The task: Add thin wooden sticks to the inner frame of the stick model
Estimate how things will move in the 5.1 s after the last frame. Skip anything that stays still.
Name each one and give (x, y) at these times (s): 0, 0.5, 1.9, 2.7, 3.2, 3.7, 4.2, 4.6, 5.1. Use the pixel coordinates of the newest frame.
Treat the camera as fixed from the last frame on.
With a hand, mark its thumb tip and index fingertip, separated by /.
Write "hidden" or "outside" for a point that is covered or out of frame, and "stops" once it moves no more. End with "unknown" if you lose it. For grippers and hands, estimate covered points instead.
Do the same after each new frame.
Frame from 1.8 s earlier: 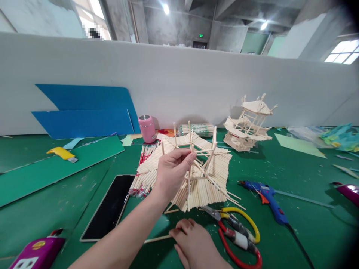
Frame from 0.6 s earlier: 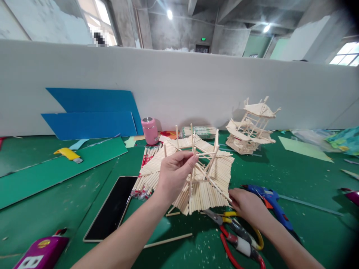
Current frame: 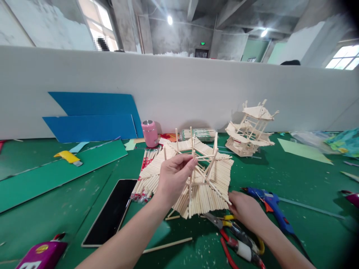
short thin wooden stick: hidden hidden (243, 193) (237, 195) (252, 181) (251, 182) (228, 190) (216, 201) (211, 208)
left hand: (198, 161)/(199, 160) (198, 161)/(199, 160) (198, 161)/(200, 160) (197, 162)/(197, 160) (197, 164)/(198, 163) (195, 165)/(195, 162) (192, 190)/(195, 205) (208, 211)/(219, 224) (207, 212)/(214, 219)
right hand: (233, 202)/(229, 206) (228, 201)/(230, 204) (240, 189)/(241, 197) (240, 197)/(240, 202) (250, 185)/(249, 187) (247, 182)/(246, 184) (227, 189)/(225, 195) (214, 202)/(210, 199) (218, 204)/(213, 205)

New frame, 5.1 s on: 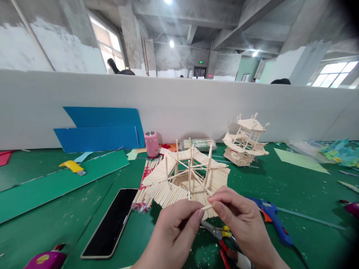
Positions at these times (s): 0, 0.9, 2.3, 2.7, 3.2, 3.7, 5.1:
short thin wooden stick: (206, 208) (204, 202) (196, 184) (198, 179) (216, 186) (202, 188) (197, 160)
left hand: (204, 213)/(210, 220) (196, 209)/(204, 210) (194, 186)/(198, 191) (190, 183)/(198, 184) (197, 193)/(202, 180) (195, 192)/(196, 206) (190, 164)/(194, 165)
right hand: (213, 206)/(208, 207) (216, 200)/(207, 199) (203, 185)/(198, 183) (211, 180)/(204, 176) (213, 187)/(210, 192) (216, 184)/(210, 182) (209, 161)/(203, 158)

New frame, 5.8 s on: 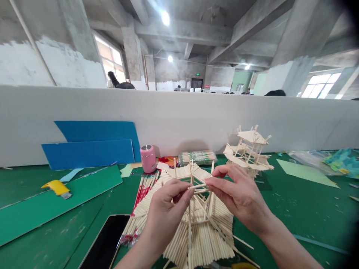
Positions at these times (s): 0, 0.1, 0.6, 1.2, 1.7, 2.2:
short thin wooden stick: (199, 186) (198, 186) (207, 183) (205, 185) stops
right hand: (213, 187)/(205, 183) (212, 186)/(205, 182) (223, 188)/(217, 176) (222, 187)/(216, 182) (221, 187)/(214, 181) (220, 186)/(214, 185)

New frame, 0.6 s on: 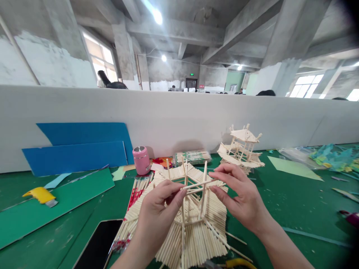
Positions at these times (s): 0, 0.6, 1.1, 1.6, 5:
short thin wooden stick: (199, 184) (197, 185) (196, 186) (197, 186) outside
snips with red and yellow handles: (231, 265) (231, 265) (231, 265) (231, 265) outside
left hand: (184, 192)/(189, 193) (184, 192)/(189, 191) (184, 191)/(190, 190) (183, 192)/(189, 191) outside
right hand: (216, 187)/(209, 176) (215, 186)/(208, 182) (213, 187)/(206, 181) (212, 186)/(207, 185) outside

